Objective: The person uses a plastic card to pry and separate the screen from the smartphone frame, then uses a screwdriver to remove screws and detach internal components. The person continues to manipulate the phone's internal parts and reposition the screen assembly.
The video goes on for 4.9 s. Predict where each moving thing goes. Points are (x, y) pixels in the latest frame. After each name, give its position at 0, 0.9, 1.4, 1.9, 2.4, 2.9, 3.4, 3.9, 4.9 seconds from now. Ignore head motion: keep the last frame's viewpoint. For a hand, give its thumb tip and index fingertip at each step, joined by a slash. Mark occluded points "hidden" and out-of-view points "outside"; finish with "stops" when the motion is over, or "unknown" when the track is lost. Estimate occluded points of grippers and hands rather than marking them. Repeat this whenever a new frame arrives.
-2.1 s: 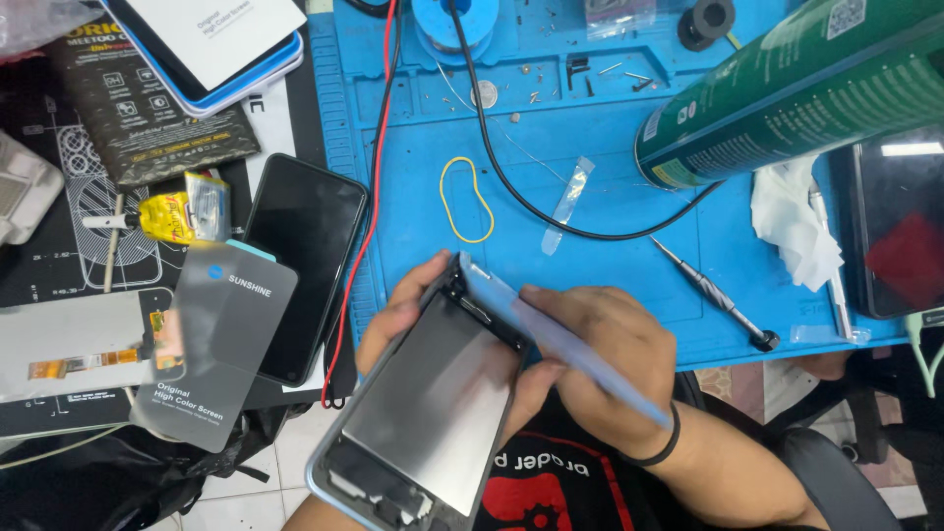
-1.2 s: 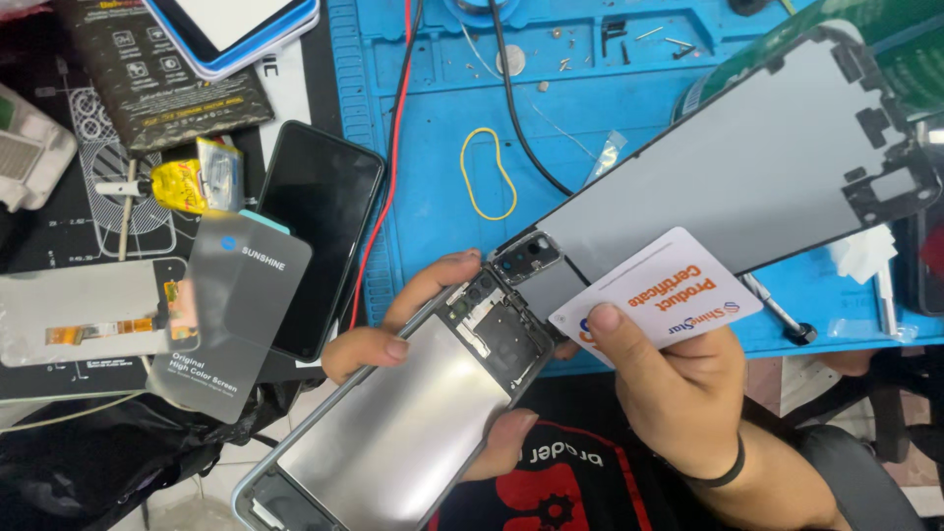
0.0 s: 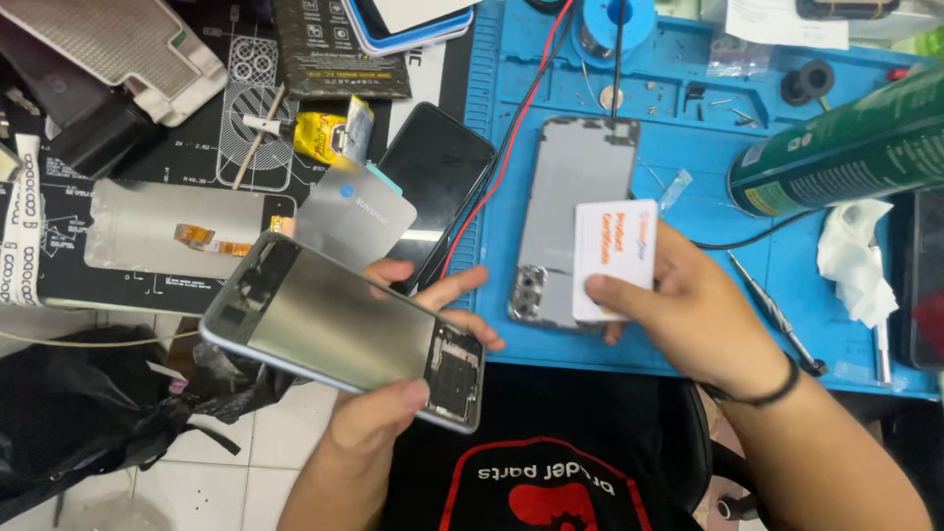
opened smartphone body: (347, 332) (309, 250) (372, 325) (420, 331) (561, 390) (667, 369) (599, 303) (618, 298) (596, 297)
grey phone back cover: (572, 221) (493, 138) (508, 140) stops
white plastic certificate card: (614, 260) (534, 155) outside outside hidden hidden hidden outside outside
metal precision screwdriver: (774, 311) (774, 311) (774, 311) (774, 311) (774, 311) (774, 311) (774, 311) (774, 311) (837, 294)
left hand: (424, 386)/(409, 257) (415, 302)/(373, 200) (400, 358)/(404, 279) (421, 275)/(500, 279) (644, 457)/(595, 325) (592, 446)/(580, 377) (528, 402)/(484, 348) (610, 443)/(594, 382) (662, 409)/(679, 286)
right hand: (598, 283)/(594, 238) (514, 187)/(541, 145) outside outside (678, 390)/(633, 325) (712, 337)/(676, 278) (590, 276)/(560, 242) (642, 302)/(656, 261) (843, 316)/(853, 300)

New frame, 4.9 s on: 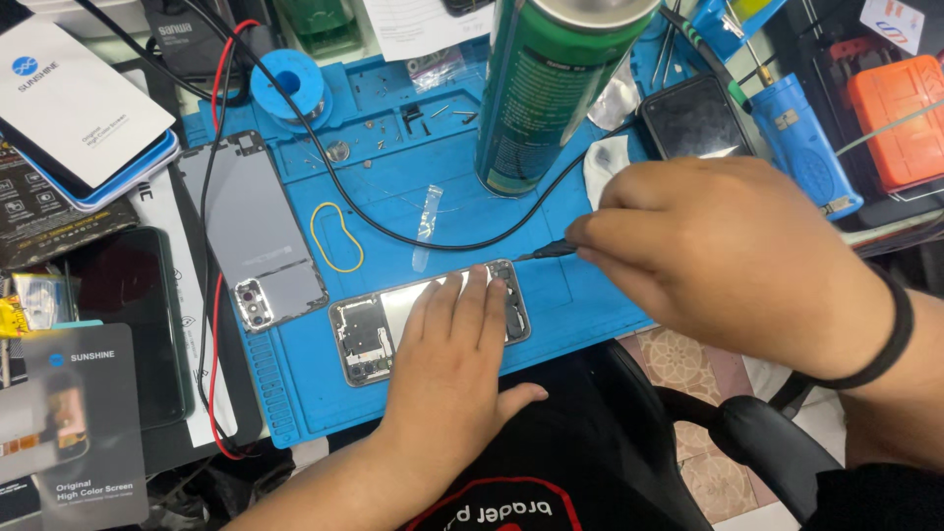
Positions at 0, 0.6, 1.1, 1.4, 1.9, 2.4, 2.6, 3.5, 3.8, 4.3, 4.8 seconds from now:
left hand: (537, 397)/(494, 282) (538, 397)/(497, 284) (531, 400)/(495, 288) (526, 393)/(491, 299) (495, 327)/(476, 303) (495, 322)/(476, 292) (487, 305)/(466, 256) (525, 390)/(494, 298) (527, 393)/(496, 299) (533, 394)/(503, 296) (523, 403)/(499, 310)
right hand: (594, 261)/(595, 244) (554, 272)/(551, 250) (547, 257)/(525, 235) (553, 257)/(516, 231) (542, 273)/(527, 241) (556, 260)/(535, 245) (587, 275)/(586, 237) (595, 238)/(615, 241) (606, 231)/(619, 235) (548, 265)/(562, 254) (535, 267)/(504, 240)

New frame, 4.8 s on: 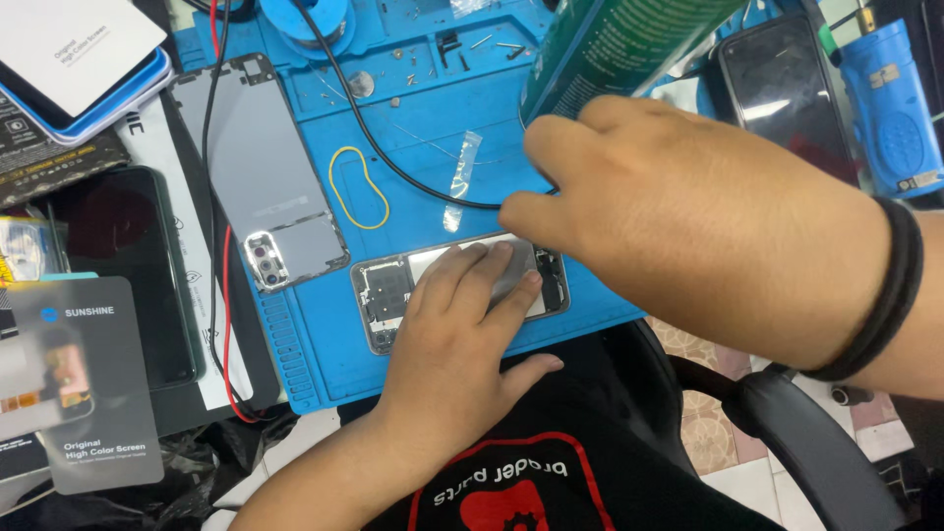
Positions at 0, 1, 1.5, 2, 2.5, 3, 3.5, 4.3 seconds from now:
metal precision screwdriver: hidden (627, 216) (628, 255) (620, 233) (585, 241) (572, 245) stops
left hand: (551, 374)/(533, 277) (543, 314)/(504, 254) (536, 296)/(522, 281) (559, 349)/(536, 281) (562, 362)/(541, 280) (564, 365)/(542, 282) stops
right hand: (588, 236)/(553, 202) (644, 235)/(644, 199) (642, 259)/(643, 244) (618, 240)/(640, 223) (608, 246)/(637, 232) (605, 260)/(640, 249) (604, 257)/(642, 245) (617, 272)/(632, 253)

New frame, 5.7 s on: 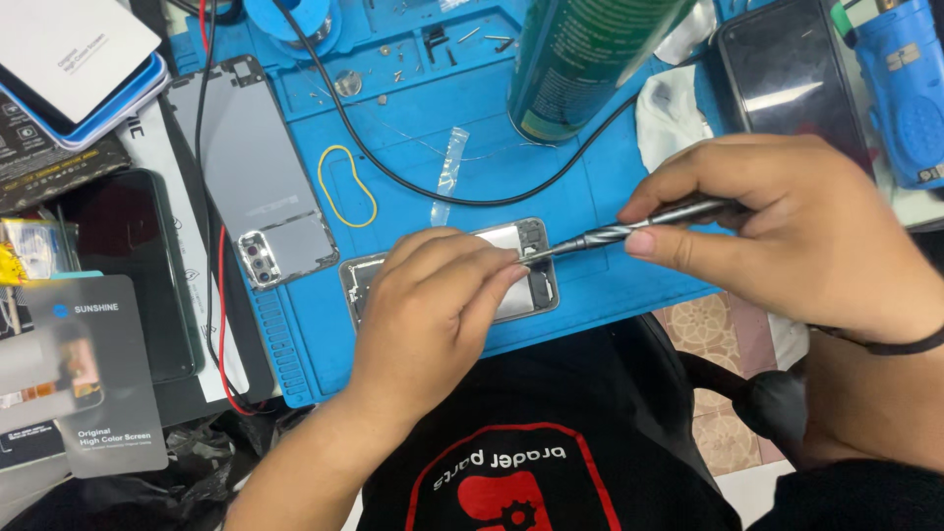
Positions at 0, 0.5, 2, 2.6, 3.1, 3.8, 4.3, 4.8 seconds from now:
metal precision screwdriver: (627, 230) (636, 240) (592, 236) (589, 242) (638, 240) (643, 256) (583, 270) (590, 269)
left hand: (515, 274)/(503, 258) (547, 314)/(526, 251) (558, 360)/(536, 289) (545, 311)/(522, 274) (545, 315)/(523, 246) (553, 325)/(533, 272) stops
right hand: (639, 246)/(636, 213) (637, 251)/(649, 223) (620, 259)/(599, 206) (642, 264)/(629, 244) (653, 247)/(649, 232) (655, 266)/(668, 244) (626, 303)/(645, 289) (617, 299)/(639, 280)

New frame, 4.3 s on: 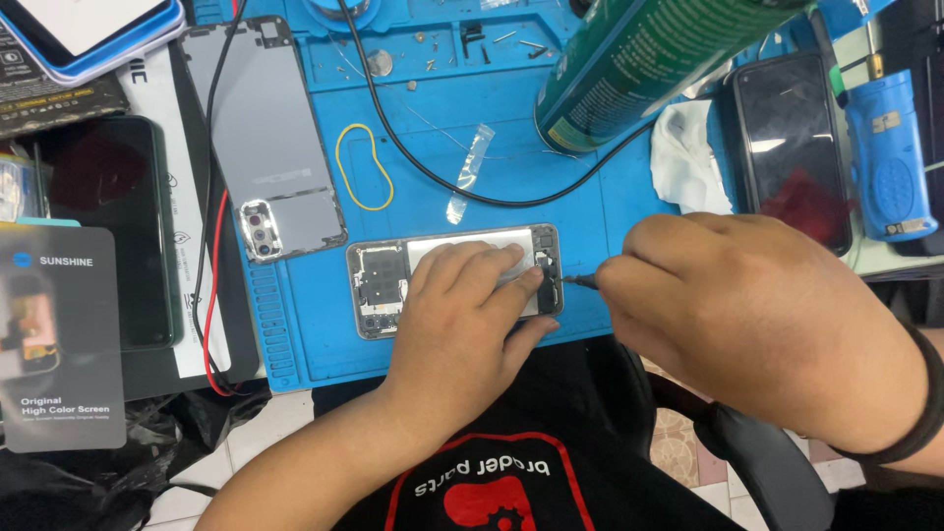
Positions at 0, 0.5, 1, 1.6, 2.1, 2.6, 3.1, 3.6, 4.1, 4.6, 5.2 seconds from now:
opened smartphone body: (454, 282) (456, 280) (454, 281) (454, 281) (454, 281) (452, 280) (452, 281) (454, 280) (452, 281) (453, 281) (416, 270)
metal precision screwdriver: (588, 280) (596, 280) (583, 282) (596, 277) (607, 272) (637, 277) (628, 260) (611, 262) (621, 303) (589, 315) hidden
left hand: (552, 330)/(539, 277) (553, 329)/(540, 276) (551, 331)/(539, 274) (552, 326)/(537, 281) (552, 330)/(532, 279) (545, 309)/(537, 284) (545, 316)/(524, 264) (548, 314)/(528, 259) (541, 331)/(531, 263) (543, 330)/(531, 261) (501, 311)/(499, 267)
right hand: (627, 316)/(649, 304) (619, 311)/(644, 295) (608, 311)/(641, 295) (661, 311)/(589, 253) (652, 300)/(642, 280) (650, 285)/(653, 269) (626, 268)/(644, 252) (617, 274)/(644, 262) (636, 321)/(653, 301) (621, 344)/(649, 337) (542, 347)/(542, 326)

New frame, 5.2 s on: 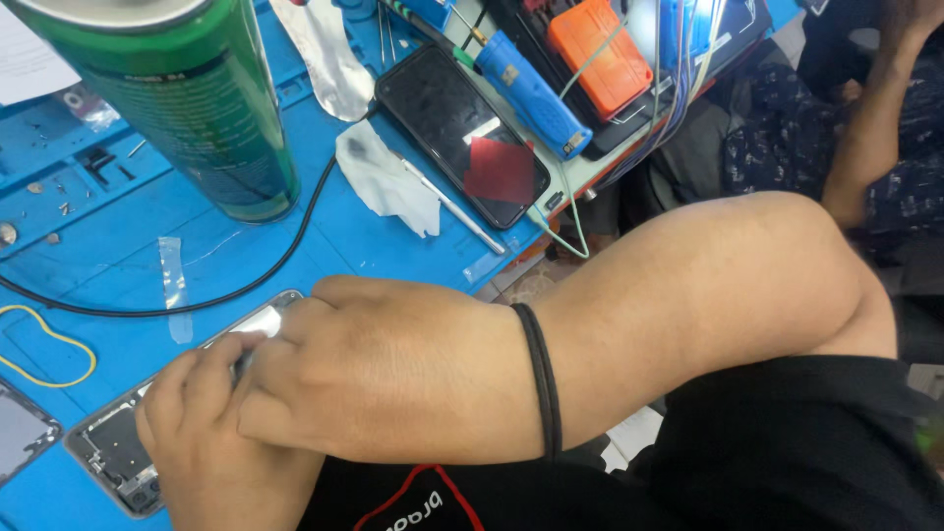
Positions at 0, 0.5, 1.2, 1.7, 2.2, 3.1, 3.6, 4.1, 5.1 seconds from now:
opened smartphone body: (192, 401) (190, 400) (206, 399) (208, 390) (211, 385) (224, 384) (228, 383) stops
metal precision screwdriver: hidden hidden (335, 338) (347, 313) (356, 299) (384, 227) (391, 230) (385, 231) (368, 335)
left hand: (320, 382)/(287, 346) (310, 382)/(283, 357) (313, 374)/(293, 354) (274, 373)/(242, 363) (313, 375)/(246, 342) (333, 388)/(272, 341) (347, 388)/(286, 340) (347, 388)/(287, 343) (348, 374)/(306, 338)
right hand: (317, 412)/(305, 392) (320, 401)/(303, 375) (377, 350)/(348, 338) (345, 322)/(352, 303) (351, 302)/(367, 283) (392, 235)/(398, 212) (394, 235)/(403, 213) (394, 238)/(400, 218) (399, 344)/(406, 325)

